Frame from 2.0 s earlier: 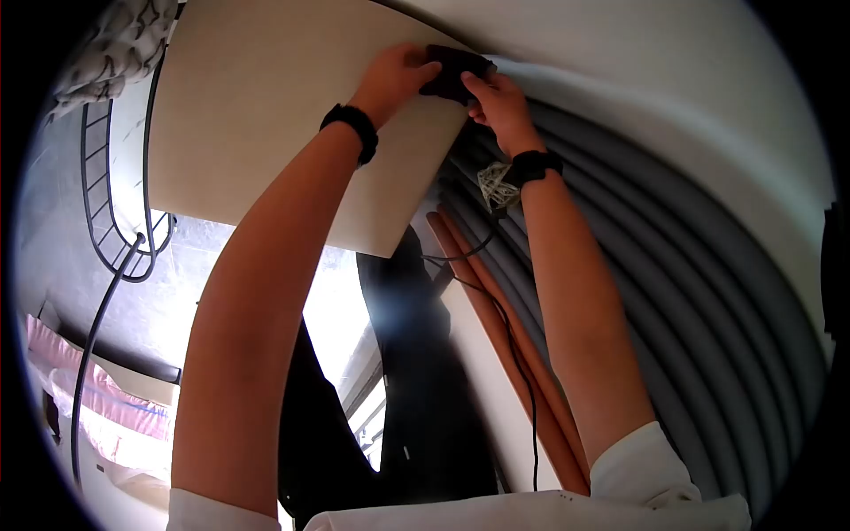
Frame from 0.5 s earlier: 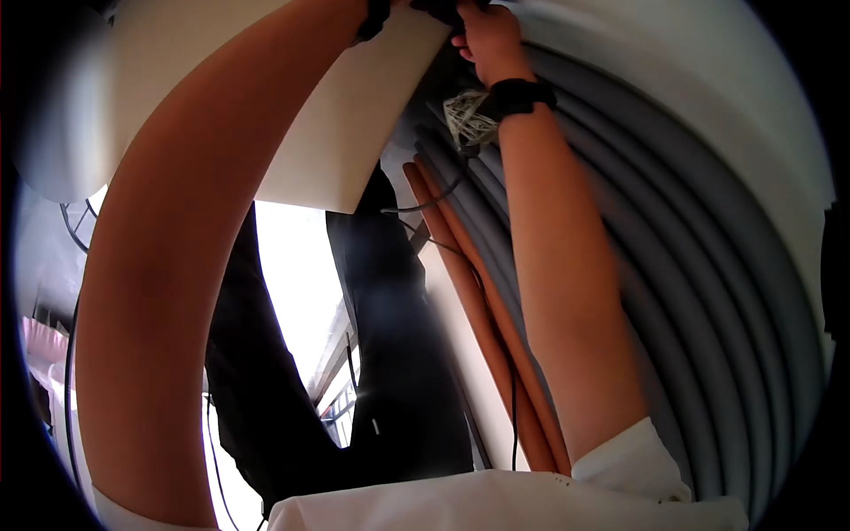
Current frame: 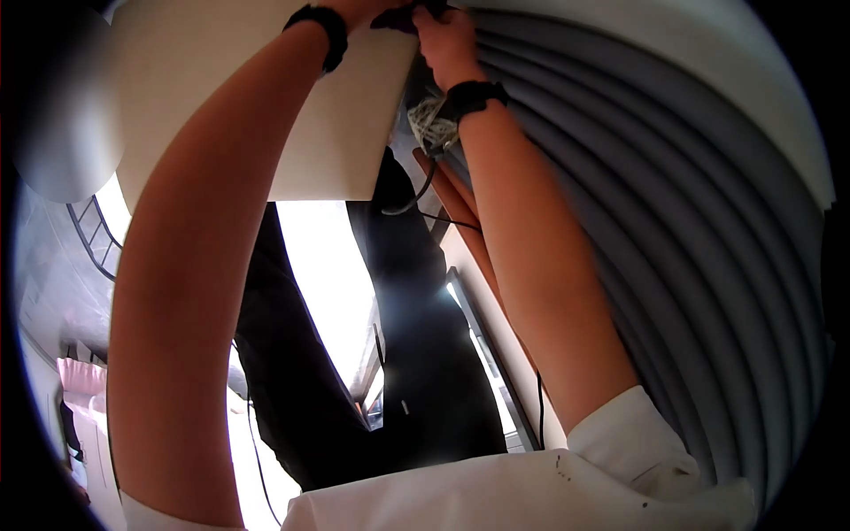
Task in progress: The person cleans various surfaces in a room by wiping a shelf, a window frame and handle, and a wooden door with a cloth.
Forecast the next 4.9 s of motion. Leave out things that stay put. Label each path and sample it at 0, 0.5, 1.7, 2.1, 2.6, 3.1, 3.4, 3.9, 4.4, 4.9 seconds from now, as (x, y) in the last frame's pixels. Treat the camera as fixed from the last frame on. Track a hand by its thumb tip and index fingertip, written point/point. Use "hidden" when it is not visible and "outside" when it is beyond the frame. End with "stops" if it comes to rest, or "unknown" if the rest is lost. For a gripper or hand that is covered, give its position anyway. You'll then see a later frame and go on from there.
purple cleaning cloth: (402, 15) (373, 125) (320, 183) (339, 136) outside (299, 8) (305, 83) (250, 187) (239, 100) (233, 138)
left hand: (403, 2)/(374, 8) (366, 131)/(344, 130) (306, 184)/(293, 185) (325, 125)/(311, 123) outside outside (284, 77)/(269, 77) (234, 185)/(227, 184) (221, 91)/(212, 93) unknown
right hand: (416, 6)/(425, 22) (375, 134)/(384, 138) (323, 194)/(334, 201) (348, 137)/(359, 151) outside outside (305, 92)/(323, 89) (254, 191)/(272, 183) (246, 102)/(264, 107) unknown

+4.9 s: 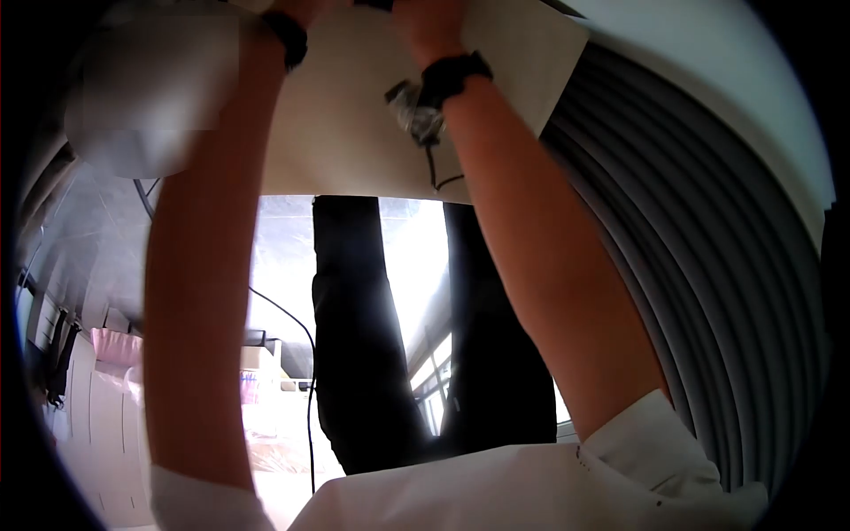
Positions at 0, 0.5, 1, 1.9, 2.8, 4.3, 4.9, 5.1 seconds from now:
purple cleaning cloth: (382, 142) (372, 174) (290, 177) (401, 172) (361, 111) (428, 146) (423, 167) (417, 159)

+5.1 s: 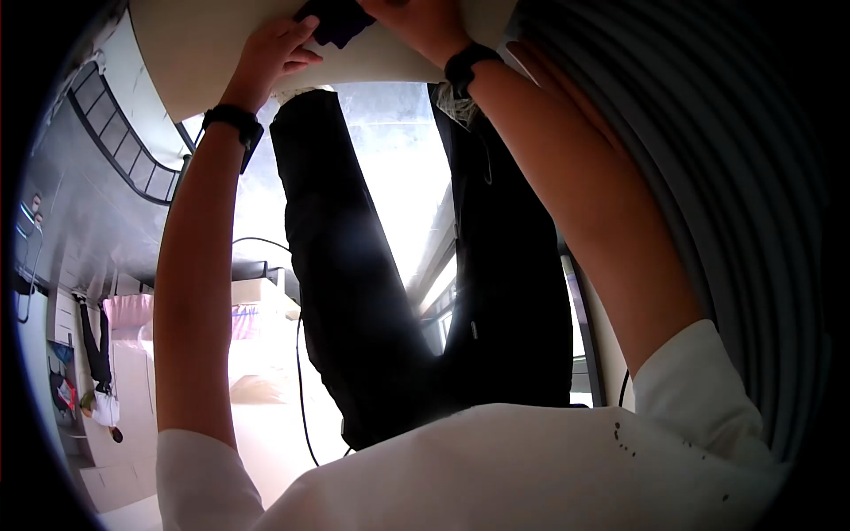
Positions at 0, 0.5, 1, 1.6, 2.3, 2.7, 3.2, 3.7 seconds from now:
purple cleaning cloth: (337, 19) (341, 7) (338, 6) outside outside outside outside outside
left hand: (313, 20)/(310, 35) (313, 23)/(310, 42) (303, 24)/(298, 43) outside outside outside outside outside
right hand: outside outside (357, 1)/outside outside (412, 18)/(410, 21) outside outside outside

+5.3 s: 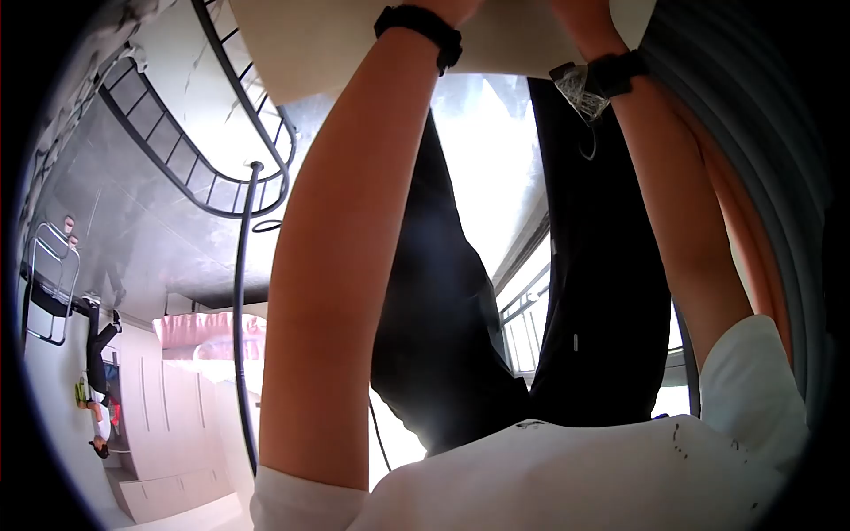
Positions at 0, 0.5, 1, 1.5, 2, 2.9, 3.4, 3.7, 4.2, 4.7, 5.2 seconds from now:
purple cleaning cloth: hidden hidden (366, 19) (419, 205) (405, 224) (444, 285) (482, 253) (528, 227) (541, 217) (543, 245) (562, 195)

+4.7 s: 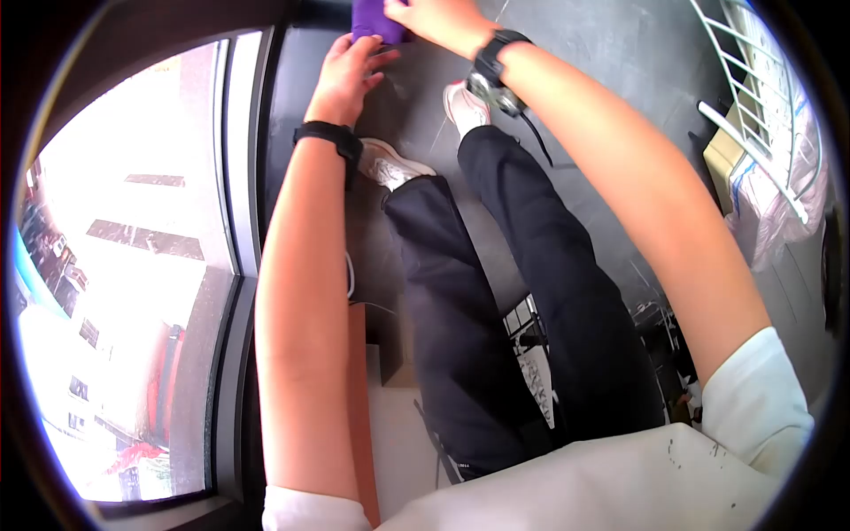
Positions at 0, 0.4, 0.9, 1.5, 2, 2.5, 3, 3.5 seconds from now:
purple cleaning cloth: (377, 19) (339, 212) (433, 44) (321, 166) (394, 68) (300, 108) (332, 124) (319, 58)
left hand: (377, 36)/(376, 35) (347, 222)/(353, 222) (415, 56)/(412, 47) (331, 176)/(328, 180) (394, 77)/(388, 81) (304, 113)/(307, 116) (328, 136)/(322, 136) (338, 52)/(333, 58)
right hand: outside (340, 200)/(342, 197) (447, 39)/(445, 16) (331, 159)/(327, 152) (407, 51)/(398, 43) (301, 85)/(305, 85) (352, 119)/(341, 107) (329, 33)/(334, 27)

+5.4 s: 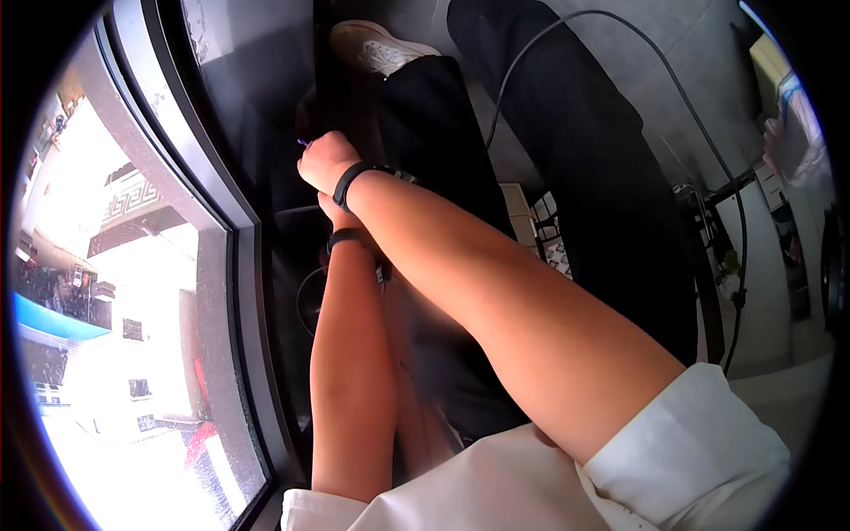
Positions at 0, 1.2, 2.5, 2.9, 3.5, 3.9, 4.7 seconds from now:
purple cleaning cloth: (304, 145) (298, 175) (296, 31) outside outside (710, 105) outside
left hand: (356, 165)/(357, 161) (296, 176)/(308, 176) (281, 32)/(271, 40) outside (390, 40)/outside (686, 101)/(700, 96) outside
right hand: (316, 167)/(318, 163) (313, 172)/(303, 161) outside (440, 64)/(395, 34) (666, 61)/(644, 18) (761, 150)/(687, 71) outside

